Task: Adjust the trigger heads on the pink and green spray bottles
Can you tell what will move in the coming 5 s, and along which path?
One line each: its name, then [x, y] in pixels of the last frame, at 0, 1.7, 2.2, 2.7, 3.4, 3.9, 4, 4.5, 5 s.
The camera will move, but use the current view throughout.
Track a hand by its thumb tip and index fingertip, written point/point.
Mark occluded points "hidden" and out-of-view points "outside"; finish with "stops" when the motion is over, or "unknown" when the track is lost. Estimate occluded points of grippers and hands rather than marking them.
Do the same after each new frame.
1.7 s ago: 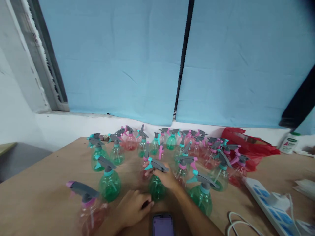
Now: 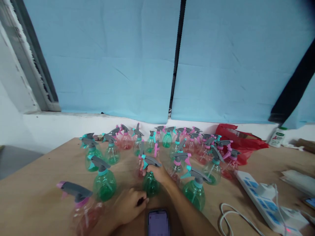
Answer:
green spray bottle: [152, 179] [114, 163] stops
pink spray bottle: [141, 168] [141, 168] [141, 168] [141, 170] [140, 172] [148, 178] stops
right hand: [147, 169]/[142, 168] [116, 152]/[116, 150] [118, 154]/[116, 149] [128, 145]/[126, 138] [135, 160]/[132, 156] [145, 168]/[140, 167] [145, 168]/[139, 166] [145, 167]/[139, 165] [145, 167]/[141, 168]

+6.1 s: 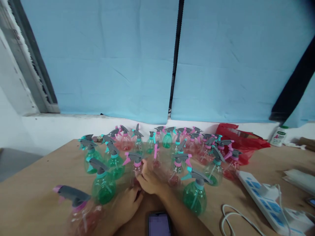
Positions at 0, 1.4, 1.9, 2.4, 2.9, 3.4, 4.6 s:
pink spray bottle: [138, 173] [136, 159] stops
pink spray bottle: [156, 159] [156, 158] [154, 162] [156, 170] [154, 176] stops
right hand: [139, 173]/[138, 163] [155, 154]/[165, 143] [149, 155]/[156, 150] [149, 157]/[149, 160] [150, 165]/[142, 161] [151, 167]/[142, 165] [151, 165]/[143, 160]

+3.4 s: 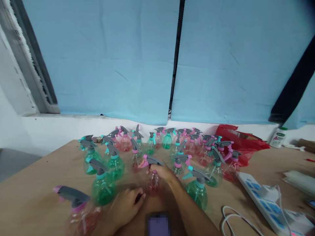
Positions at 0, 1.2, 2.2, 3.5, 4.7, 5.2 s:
pink spray bottle: [154, 177] [154, 176] [152, 169] [153, 153] stops
pink spray bottle: [177, 170] [177, 170] [177, 170] [177, 170] [153, 173] [147, 175]
right hand: [151, 168]/[142, 166] [151, 166]/[142, 161] [149, 164]/[149, 162] [155, 152]/[157, 145] [154, 160]/[145, 158] [142, 161]/[144, 148]

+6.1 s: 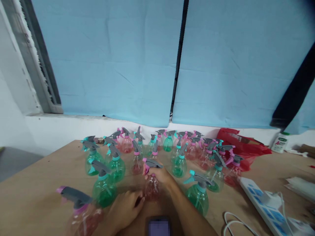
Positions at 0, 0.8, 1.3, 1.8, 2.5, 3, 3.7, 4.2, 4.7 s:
pink spray bottle: [152, 182] [152, 181] [152, 181] [153, 182] [153, 182] [153, 181] [167, 168] [165, 163] [168, 160]
right hand: [149, 172]/[146, 172] [150, 172]/[143, 171] [149, 171]/[144, 172] [150, 172]/[145, 172] [149, 172]/[145, 172] [149, 170]/[142, 168] [165, 156]/[168, 150] [162, 160]/[166, 153] [160, 157]/[169, 149]

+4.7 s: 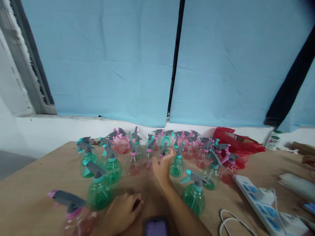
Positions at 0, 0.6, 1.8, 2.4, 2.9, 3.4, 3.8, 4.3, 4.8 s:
green spray bottle: [194, 195] [194, 197] [154, 183] stops
right hand: [157, 158]/[166, 149] [193, 178]/[184, 172] [148, 171]/[144, 167] [151, 173]/[146, 171] [150, 172]/[144, 168] [151, 173]/[146, 171] [150, 172]/[145, 170] [150, 173]/[143, 169] [148, 171]/[143, 166]

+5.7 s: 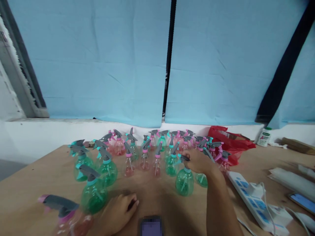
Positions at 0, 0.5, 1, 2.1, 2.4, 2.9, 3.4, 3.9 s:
green spray bottle: [172, 163] [172, 163] [171, 164] [168, 171] [165, 175] [145, 184] stops
right hand: [186, 162]/[185, 163] [177, 150]/[178, 145] [172, 149]/[174, 153] [174, 155]/[170, 150] [165, 159]/[161, 155] [147, 166]/[144, 160] [137, 171]/[135, 161] [140, 173]/[134, 174]

